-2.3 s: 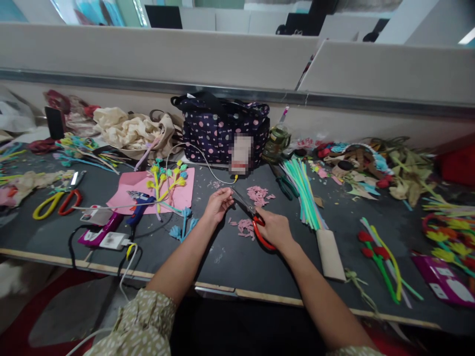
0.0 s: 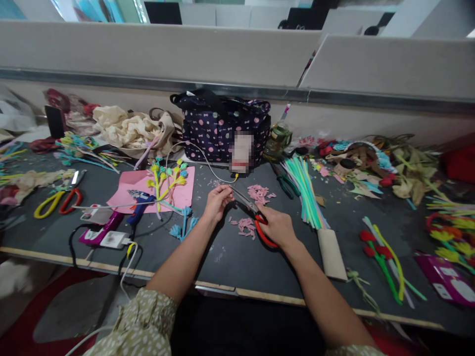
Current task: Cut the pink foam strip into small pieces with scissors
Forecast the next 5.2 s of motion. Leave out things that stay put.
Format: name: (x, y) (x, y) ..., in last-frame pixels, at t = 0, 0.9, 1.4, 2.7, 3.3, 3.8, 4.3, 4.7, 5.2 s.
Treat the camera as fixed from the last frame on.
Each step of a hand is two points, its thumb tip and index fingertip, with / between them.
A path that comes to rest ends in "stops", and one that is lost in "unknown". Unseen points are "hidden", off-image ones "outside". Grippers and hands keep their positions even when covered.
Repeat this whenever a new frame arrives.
red-handled scissors: (255, 212) (256, 213) (260, 210) (269, 206) stops
small pink foam strip: (229, 190) (231, 191) (230, 190) (242, 198) hidden hidden hidden hidden hidden
small pink foam strip: hidden hidden hidden hidden hidden hidden hidden (250, 201) (245, 192)
left hand: (234, 189)/(230, 188) (234, 189)/(231, 188) (234, 189)/(231, 187) (243, 200)/(243, 200) (242, 221)/(253, 222) (247, 208)/(255, 204) (250, 211)/(251, 209) (251, 211)/(250, 212) (245, 194)/(247, 192)
right hand: (260, 219)/(256, 205) (259, 220)/(254, 209) (264, 217)/(259, 201) (270, 210)/(269, 197) stops

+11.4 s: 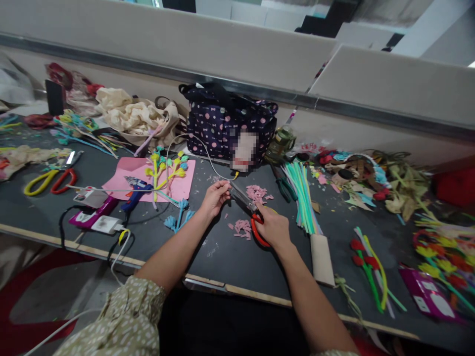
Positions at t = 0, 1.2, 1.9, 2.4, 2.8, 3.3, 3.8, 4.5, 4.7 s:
small pink foam strip: (228, 186) (230, 188) (230, 190) (231, 189) (229, 186) (244, 197) (247, 203) hidden hidden
left hand: (231, 185)/(229, 184) (234, 188)/(230, 187) (235, 188)/(230, 186) (235, 188)/(231, 186) (233, 185)/(229, 183) (246, 200)/(244, 199) (247, 206)/(249, 206) (248, 210)/(249, 211) (244, 198)/(243, 199)

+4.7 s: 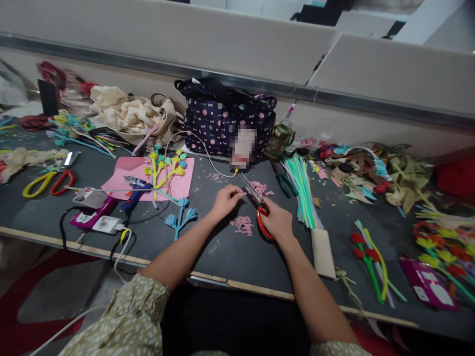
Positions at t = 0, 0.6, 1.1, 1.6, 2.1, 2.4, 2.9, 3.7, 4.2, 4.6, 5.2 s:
small pink foam strip: (243, 193) (232, 186) stops
left hand: (244, 194)/(243, 196) (235, 183)/(233, 184) (237, 183)/(234, 186) (235, 184)/(231, 185) stops

